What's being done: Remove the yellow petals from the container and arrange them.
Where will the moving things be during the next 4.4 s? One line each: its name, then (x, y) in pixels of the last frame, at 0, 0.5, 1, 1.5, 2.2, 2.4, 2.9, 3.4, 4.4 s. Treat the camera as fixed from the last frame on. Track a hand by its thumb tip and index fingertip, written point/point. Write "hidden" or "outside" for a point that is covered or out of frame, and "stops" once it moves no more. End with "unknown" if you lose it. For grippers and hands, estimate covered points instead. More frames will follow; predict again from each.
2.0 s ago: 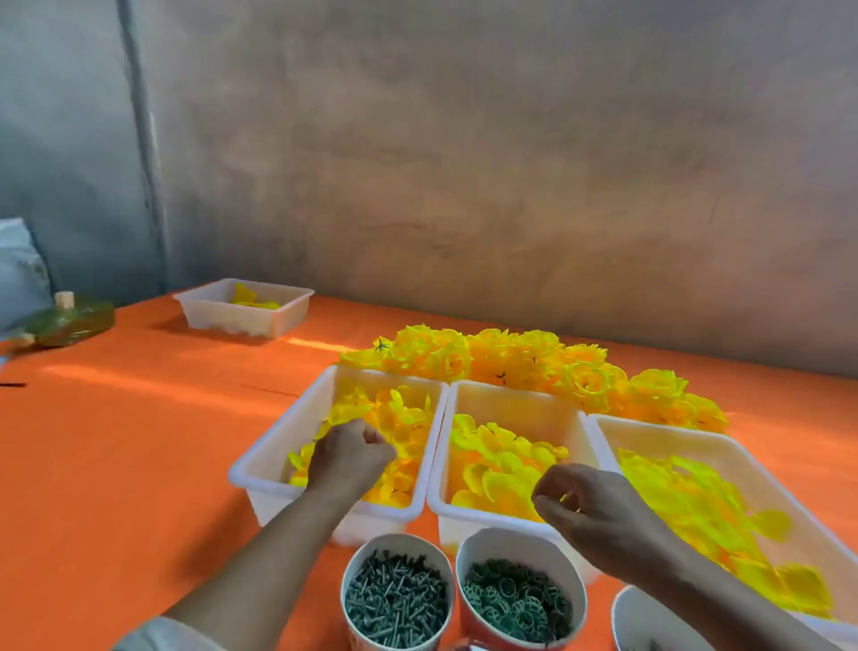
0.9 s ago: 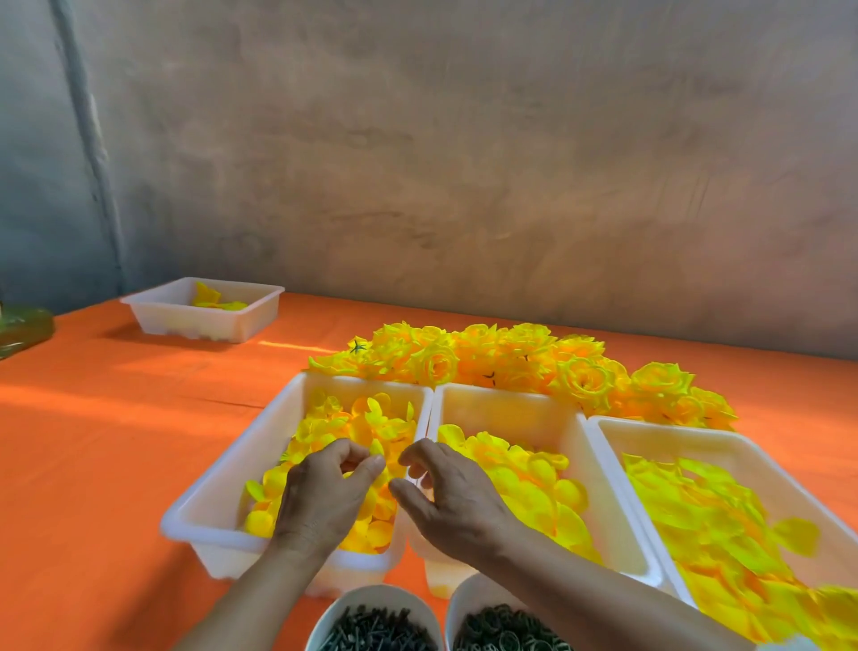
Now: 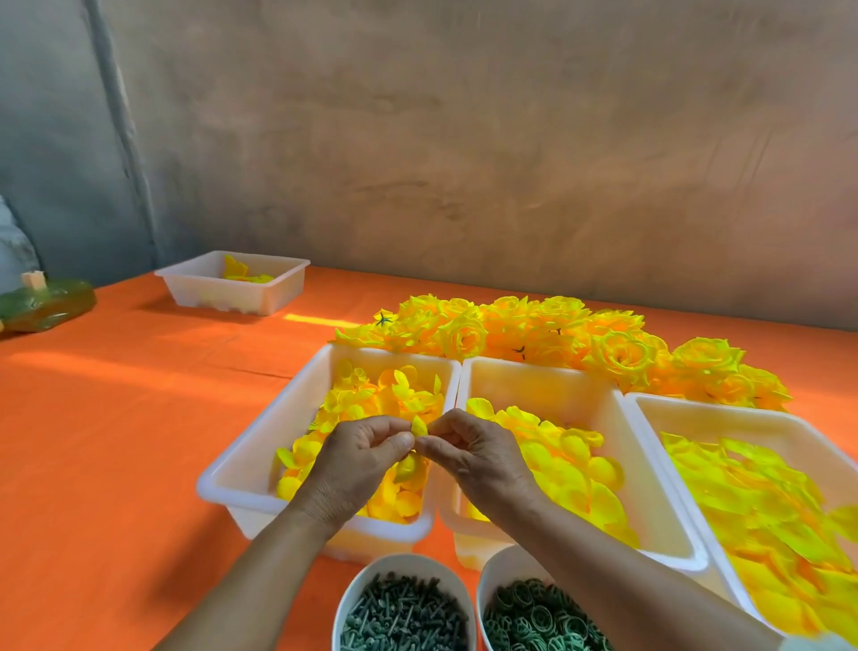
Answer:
yellow fabric petal piece: (414, 446) (420, 448) (432, 441) (418, 427) (415, 438) (404, 444) (398, 446) (392, 433) (383, 430)
left hand: (409, 434)/(420, 434) (416, 441)/(415, 429) (398, 445)/(413, 415) (406, 439)/(410, 447) (406, 418)/(404, 429) (391, 429)/(386, 445) (386, 426)/(374, 448) (391, 422)/(388, 421) (398, 427)/(391, 418)
right hand: (412, 438)/(423, 439) (418, 441)/(410, 443) (435, 419)/(431, 438) (424, 409)/(422, 422) (412, 408)/(428, 429) (408, 411)/(418, 434) (400, 421)/(427, 438) (408, 436)/(419, 443) (411, 423)/(411, 448)

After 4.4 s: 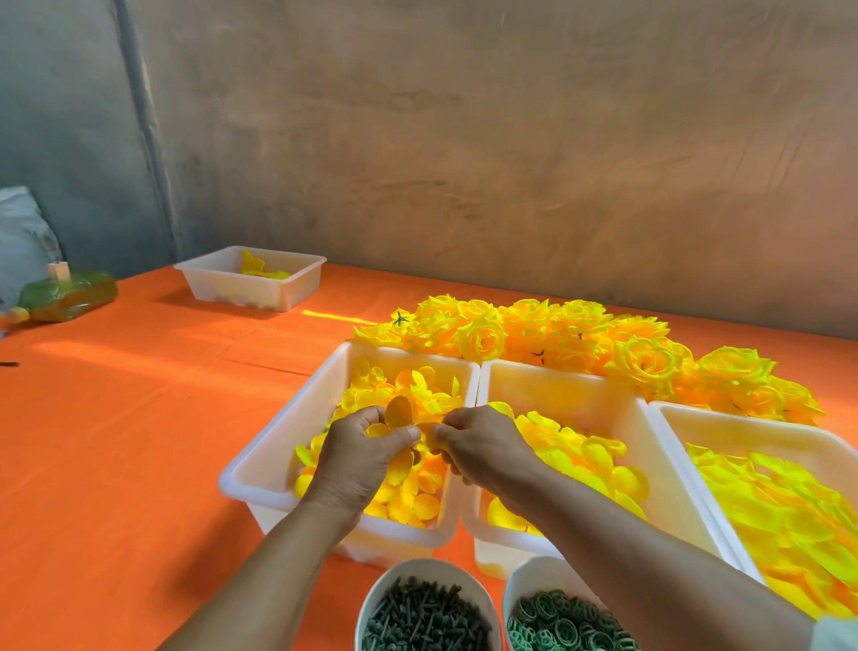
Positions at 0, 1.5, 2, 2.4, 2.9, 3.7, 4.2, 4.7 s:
yellow fabric petal piece: (405, 432) (389, 415) (393, 419) (387, 419) (396, 420) (423, 424) (418, 430) (428, 424)
left hand: (420, 429)/(414, 420) (396, 402)/(386, 414) (409, 426)/(388, 414) (406, 426)/(388, 410) (415, 424)/(392, 406) (390, 422)/(402, 416) (393, 392)/(393, 410) (451, 437)/(423, 419)
right hand: (433, 426)/(433, 452) (397, 446)/(429, 471) (402, 426)/(433, 449) (404, 425)/(422, 440) (422, 433)/(433, 457) (426, 439)/(441, 409) (417, 428)/(420, 428) (433, 398)/(427, 434)

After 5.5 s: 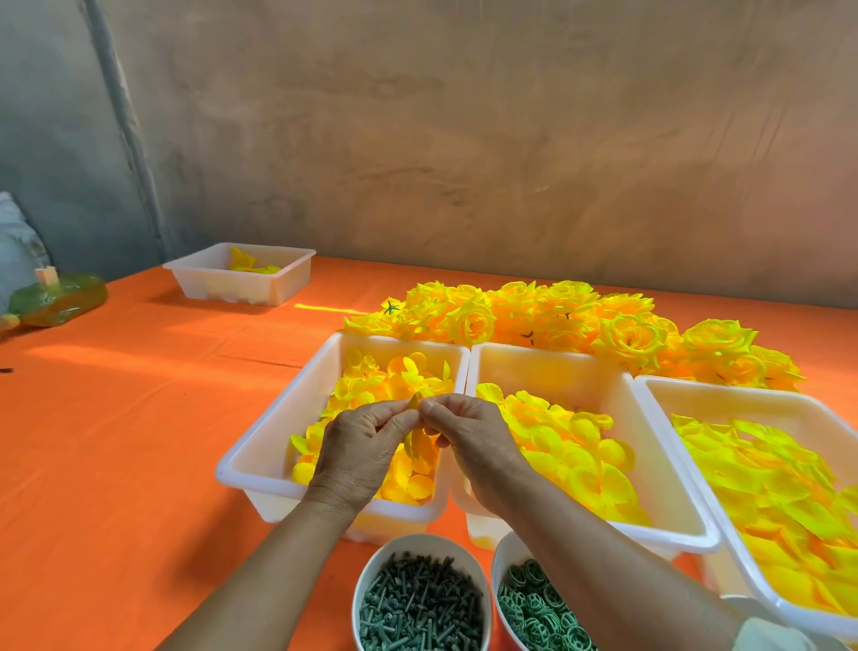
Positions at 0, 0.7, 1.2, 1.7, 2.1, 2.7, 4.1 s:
left hand: (417, 410)/(416, 394) (398, 410)/(413, 412) (406, 414)/(417, 405) (400, 410)/(415, 408) (398, 412)/(418, 405) (403, 414)/(419, 406) (393, 403)/(404, 404)

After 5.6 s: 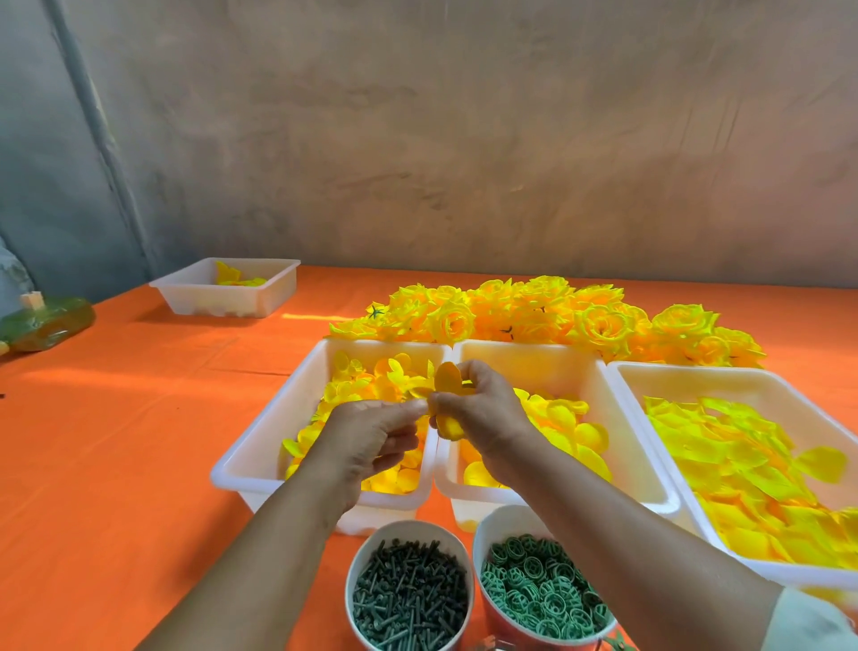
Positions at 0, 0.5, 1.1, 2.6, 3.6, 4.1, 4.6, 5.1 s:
yellow fabric petal piece: (444, 399) (431, 404) (435, 404) (430, 416) (433, 405) (426, 412) (431, 415) (429, 419)
left hand: (426, 402)/(416, 413) (420, 415)/(402, 426) (409, 401)/(406, 402) (417, 412)/(420, 381) (418, 372)/(419, 373) (412, 390)/(421, 391) (419, 399)/(438, 399) (413, 397)/(420, 401)
right hand: (426, 399)/(437, 380) (424, 404)/(432, 381) (425, 401)/(435, 385) (423, 397)/(421, 406) (413, 378)/(416, 393) (425, 393)/(418, 402) (424, 394)/(423, 412) (428, 393)/(429, 410)

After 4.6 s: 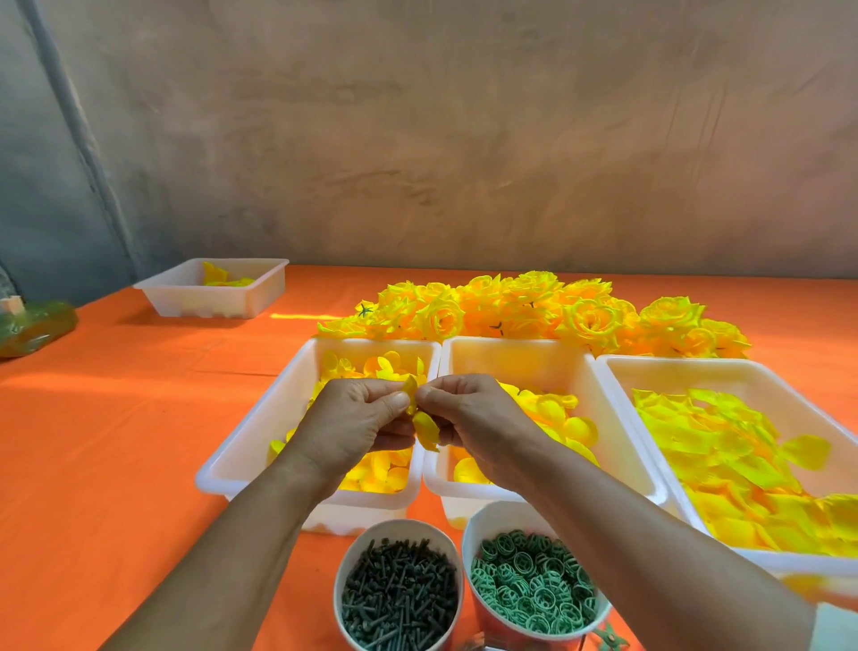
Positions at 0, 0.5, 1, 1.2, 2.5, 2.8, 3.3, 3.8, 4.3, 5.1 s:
left hand: (407, 396)/(426, 396) (400, 395)/(407, 399) (396, 385)/(395, 395) (383, 383)/(382, 392) (410, 377)/(409, 380) (412, 383)/(422, 380) (448, 386)/(428, 369) (428, 393)/(425, 396) (419, 372)/(427, 389) (394, 391)/(410, 401)
right hand: (411, 392)/(410, 410) (415, 390)/(416, 407) (415, 370)/(403, 405) (393, 396)/(402, 401) (431, 394)/(431, 403) (427, 407)/(430, 407) (434, 375)/(439, 392) (434, 366)/(426, 396) (425, 377)/(425, 395) (418, 386)/(429, 363)

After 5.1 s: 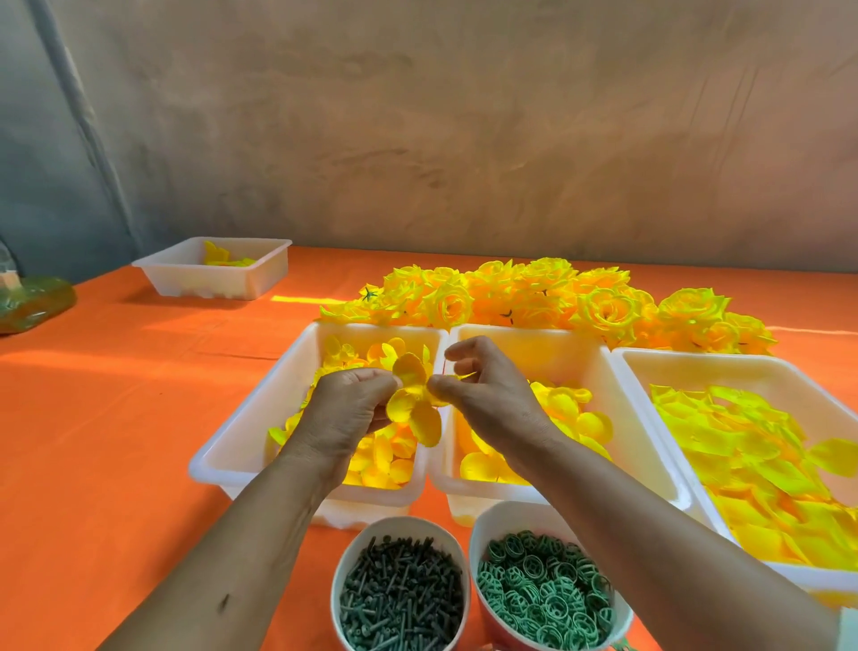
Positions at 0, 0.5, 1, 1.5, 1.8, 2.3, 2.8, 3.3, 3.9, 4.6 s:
yellow fabric petal piece: (416, 396) (395, 389) (417, 402) hidden hidden hidden hidden hidden hidden hidden
yellow fabric petal cluster: hidden hidden hidden (357, 370) (388, 369) (394, 367) (394, 371) (387, 369) (370, 379) (358, 377)
left hand: (399, 382)/(416, 393) (401, 367)/(397, 368) (343, 460)/(345, 463) (341, 388)/(344, 381) (388, 382)/(397, 374) (395, 377)/(401, 351) (405, 379)/(408, 359) (383, 376)/(380, 352) (369, 375)/(356, 369) (332, 374)/(341, 368)
right hand: (425, 376)/(437, 353) (409, 379)/(411, 377) (427, 397)/(426, 393) (378, 393)/(388, 374) (387, 393)/(386, 378) (409, 383)/(392, 377) (397, 363)/(398, 370) (438, 341)/(422, 347) (418, 341)/(413, 352) (418, 354)/(408, 361)

